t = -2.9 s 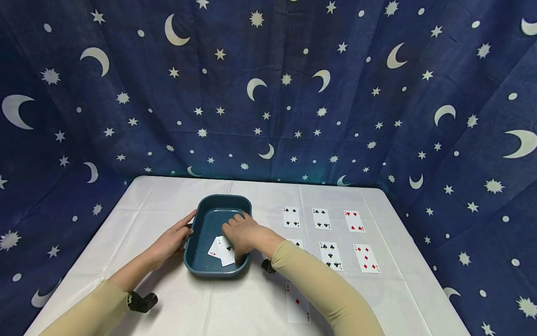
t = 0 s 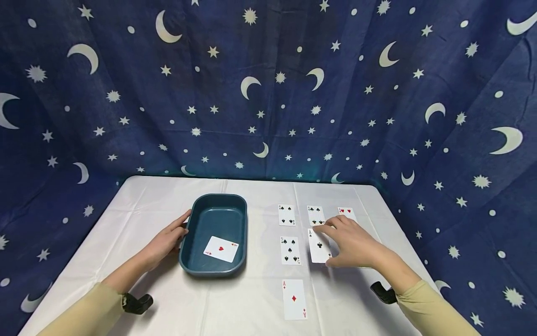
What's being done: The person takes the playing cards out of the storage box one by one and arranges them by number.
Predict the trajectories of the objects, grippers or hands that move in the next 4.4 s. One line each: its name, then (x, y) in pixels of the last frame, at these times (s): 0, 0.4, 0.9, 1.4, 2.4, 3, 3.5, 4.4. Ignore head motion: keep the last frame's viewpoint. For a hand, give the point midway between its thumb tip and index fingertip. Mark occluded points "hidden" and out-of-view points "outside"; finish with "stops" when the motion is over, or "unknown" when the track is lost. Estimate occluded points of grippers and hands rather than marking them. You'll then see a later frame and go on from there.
ace of clubs playing card: (320, 245) (333, 260) (342, 277) (340, 291) (339, 297) stops
right hand: (323, 246) (337, 261) (346, 279) (343, 293) (342, 300) (341, 301) (334, 277) (262, 227)

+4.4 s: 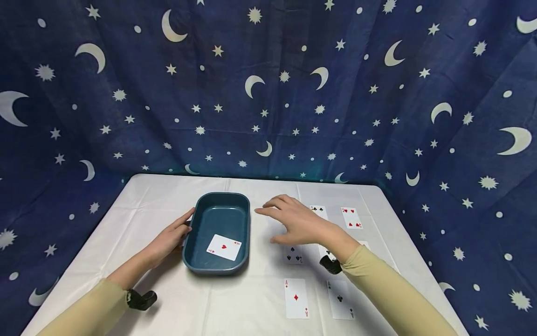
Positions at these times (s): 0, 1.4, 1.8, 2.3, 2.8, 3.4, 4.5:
right hand: (265, 226) (224, 248) (223, 248) (220, 245) (221, 247) (222, 248) (223, 253)

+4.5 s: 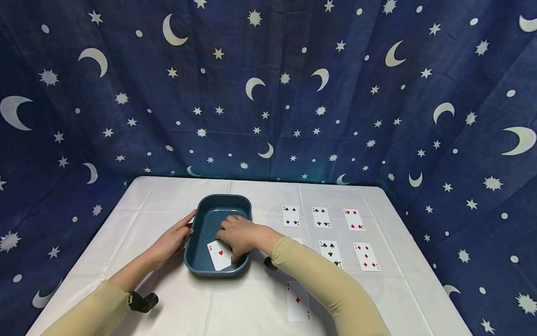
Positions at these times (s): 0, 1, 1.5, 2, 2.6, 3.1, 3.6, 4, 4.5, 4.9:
ace of hearts playing card: (221, 253) (220, 253) (218, 243) (226, 230) (260, 224) (293, 231) (330, 248) (359, 264) (375, 279) (381, 292)
right hand: (224, 254) (223, 253) (221, 242) (230, 230) (265, 224) (299, 232) (337, 248) (366, 265) (382, 281) (387, 294)

